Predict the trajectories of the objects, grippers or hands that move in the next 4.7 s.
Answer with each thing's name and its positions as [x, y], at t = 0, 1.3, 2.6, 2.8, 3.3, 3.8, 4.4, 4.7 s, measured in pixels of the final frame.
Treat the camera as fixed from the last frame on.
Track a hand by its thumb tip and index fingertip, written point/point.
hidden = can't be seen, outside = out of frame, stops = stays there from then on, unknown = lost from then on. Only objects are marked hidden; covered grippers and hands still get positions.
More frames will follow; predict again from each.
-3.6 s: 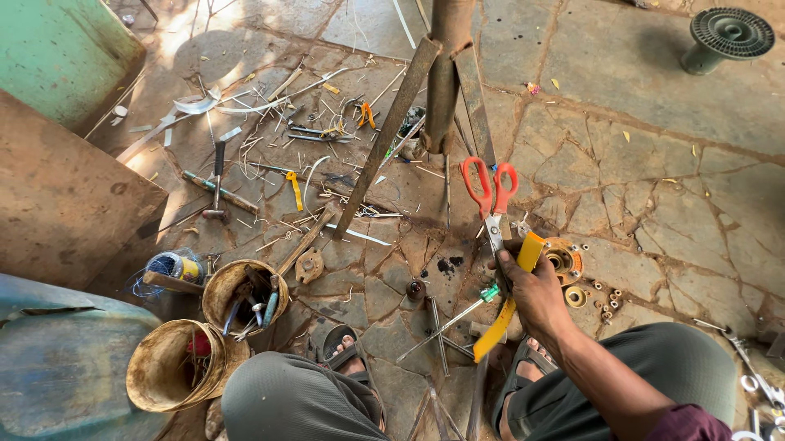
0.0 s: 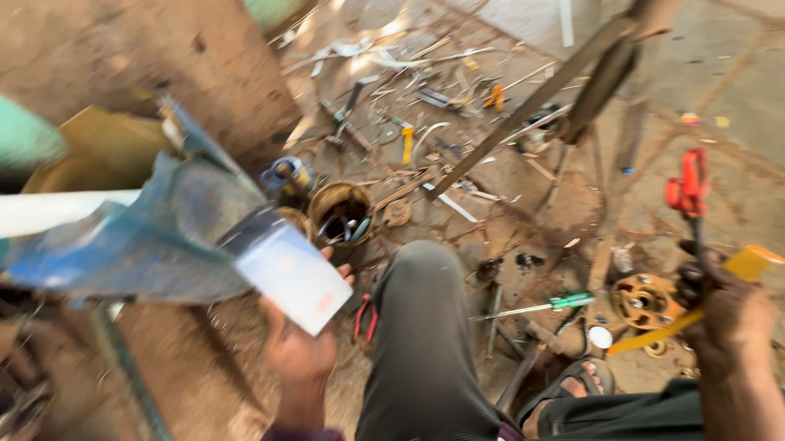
red-handled scissors: [693, 211] hidden [554, 400] [554, 400] [544, 404] [537, 410] [636, 383] [644, 383]
dark smartphone: hidden [302, 240] [281, 247] stops
yellow plastic strip: [694, 316] hidden [570, 327] [583, 300] [568, 254] [593, 258] [604, 258] [615, 268]
right hand: [710, 252]/[684, 249] [637, 230]/[630, 232] [624, 289]/[604, 286] [597, 328]/[593, 333] [541, 419]/[551, 430] [524, 420]/[522, 430] [596, 402]/[582, 392] [585, 384]/[572, 379]

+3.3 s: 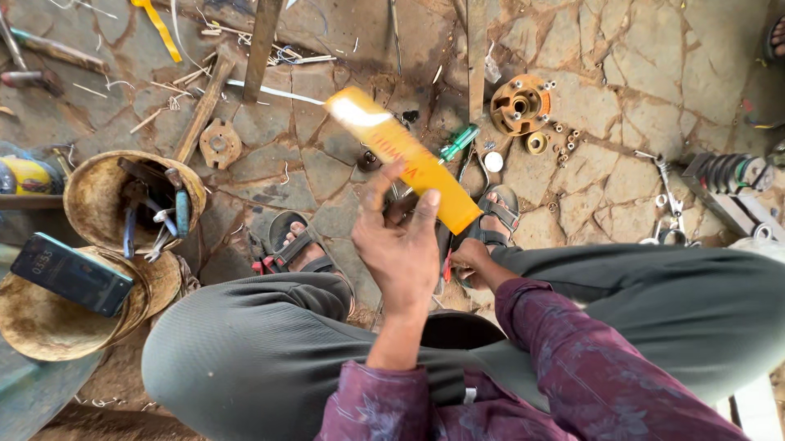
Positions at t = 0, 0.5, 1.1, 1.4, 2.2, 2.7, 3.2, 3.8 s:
red-handled scissors: [448, 262] [443, 281] [534, 346] [545, 359] [558, 358] [558, 348] [553, 328] [567, 340]
yellow plastic strip: [402, 159] [437, 153] [451, 139] [470, 149] [479, 155] [486, 166] [498, 169] [508, 181]
left hand: [433, 197]/[407, 170] [447, 207]/[429, 175] [456, 198]/[443, 154] [468, 213]/[460, 174] [477, 217]/[468, 178] [486, 224]/[472, 186] [491, 219]/[483, 180] [506, 238]/[497, 201]
right hand: [451, 263]/[461, 266] [437, 279]/[438, 289] [493, 306]/[477, 291] [478, 299]/[463, 281] [476, 298]/[479, 290] [485, 289]/[478, 278] [480, 282]/[479, 273] [488, 279]/[485, 258]

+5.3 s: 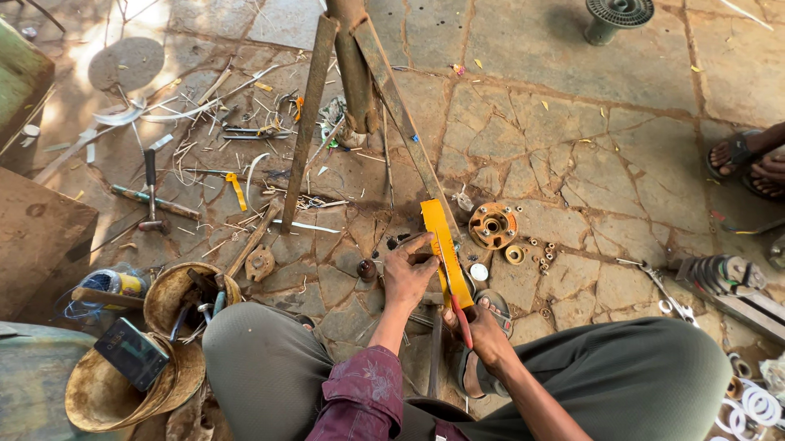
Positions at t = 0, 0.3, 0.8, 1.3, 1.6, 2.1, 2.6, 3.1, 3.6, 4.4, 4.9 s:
red-handled scissors: [456, 305] [458, 304] [453, 306] [456, 304] [453, 301] [453, 297] [458, 291] [479, 289] [451, 301] stops
yellow plastic strip: [440, 245] [442, 249] [435, 253] [441, 264] [441, 272] [442, 278] [450, 332] [415, 267] [431, 249] [457, 272] [433, 283]
yellow plastic offcut: hidden hidden hidden hidden hidden hidden [456, 268] [484, 281] stops
left hand: [435, 259]/[430, 234] [438, 265]/[431, 239] [429, 255]/[420, 234] [437, 267]/[428, 245] [437, 262]/[429, 245] [440, 264]/[433, 247] [442, 272]/[438, 251] [403, 248]/[395, 224] [424, 258]/[425, 245] [450, 273]/[452, 268] [448, 279]/[456, 278]
right hand: [444, 315]/[451, 322] [459, 319]/[458, 319] [453, 318]/[456, 314] [450, 312]/[451, 314] [447, 312]/[448, 316] [441, 304]/[445, 311] [448, 296]/[449, 302] [467, 295]/[483, 299] [460, 248]/[455, 248] [469, 280]/[468, 276] [477, 285]/[470, 282]

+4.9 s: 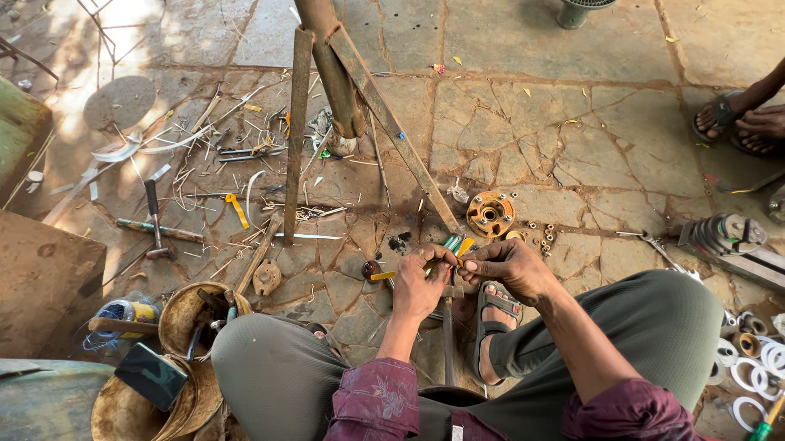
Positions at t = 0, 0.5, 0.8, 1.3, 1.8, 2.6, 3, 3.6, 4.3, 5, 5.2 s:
yellow plastic strip: [429, 269] [429, 270] [429, 268] [432, 269] [467, 246] [443, 248] [452, 263] [467, 280] [461, 264] stops
left hand: [442, 263]/[449, 261] [445, 265]/[450, 264] [449, 266]/[452, 264] [450, 268]/[453, 265] [461, 260]/[454, 259] [446, 256]/[441, 259] [448, 260]/[446, 261] [463, 263]/[459, 256] [454, 258]/[453, 263] [461, 270]/[461, 264] [454, 275]/[458, 264]
right hand: [471, 266]/[465, 265] [473, 268]/[467, 265] [473, 267]/[468, 265] [475, 269]/[470, 267] [468, 265]/[468, 261] [463, 265]/[466, 252] [463, 270]/[470, 258] [483, 252]/[479, 253] [484, 245]/[482, 249] [495, 235]/[495, 236] [497, 238]/[496, 241]

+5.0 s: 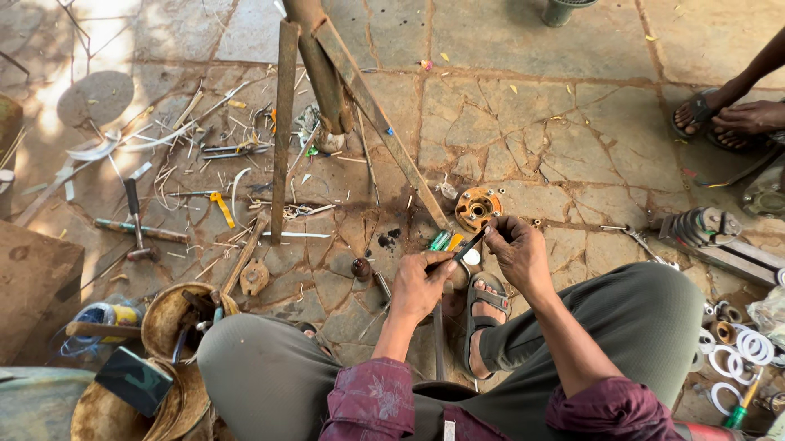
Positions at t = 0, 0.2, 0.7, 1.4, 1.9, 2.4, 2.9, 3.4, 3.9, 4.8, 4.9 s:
yellow plastic strip: [451, 260] [448, 260] [447, 257] [445, 252] [428, 273] [411, 293] [394, 312] [404, 308] [414, 305] [429, 319] [424, 296]
short dark metal shaft: [470, 244] [468, 244] [464, 246] [448, 242] [452, 242] [453, 245] [452, 255] [431, 258] hidden hidden hidden
left hand: [453, 264]/[453, 257] [446, 269]/[450, 257] [457, 261]/[459, 260] [438, 245]/[443, 249] [447, 246]/[449, 250] [451, 249]/[451, 252] [447, 261]/[447, 262] [420, 262]/[432, 244] [426, 271]/[436, 254] [436, 252]/[445, 257] [431, 247]/[441, 256]
right hand: [487, 228]/[486, 229] [488, 231]/[487, 234] [475, 237]/[474, 240] [471, 234]/[456, 232] [490, 223]/[437, 229] [476, 225]/[437, 227] [473, 235]/[451, 224] [441, 257]/[427, 261] [445, 259]/[432, 270] [449, 269]/[435, 240] [446, 275]/[432, 248]

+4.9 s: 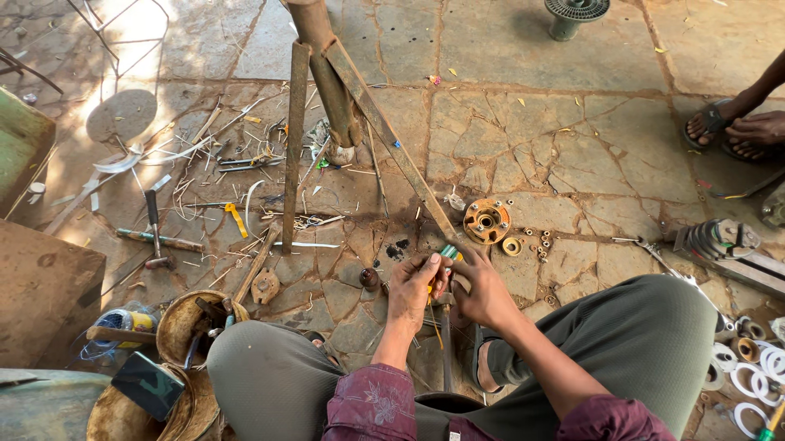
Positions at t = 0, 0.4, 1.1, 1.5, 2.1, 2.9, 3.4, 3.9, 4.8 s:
yellow plastic strip: [432, 306] [423, 330] [422, 330] [424, 330] [426, 325] [426, 328] [416, 282] [443, 288] hidden
left hand: [438, 257]/[448, 266] [440, 263]/[447, 276] [444, 267]/[450, 283] [441, 265]/[448, 281] [436, 262]/[447, 279] [437, 262]/[446, 279] [444, 288]/[441, 276] [441, 288]/[440, 281] [449, 273]/[451, 285]
right hand: [454, 285]/[440, 258] [460, 292]/[437, 255] [460, 290]/[443, 244] [460, 296]/[430, 255] [452, 276]/[452, 233] [451, 272]/[448, 257] [457, 292]/[456, 284] [458, 291]/[458, 291] [466, 264]/[480, 284]

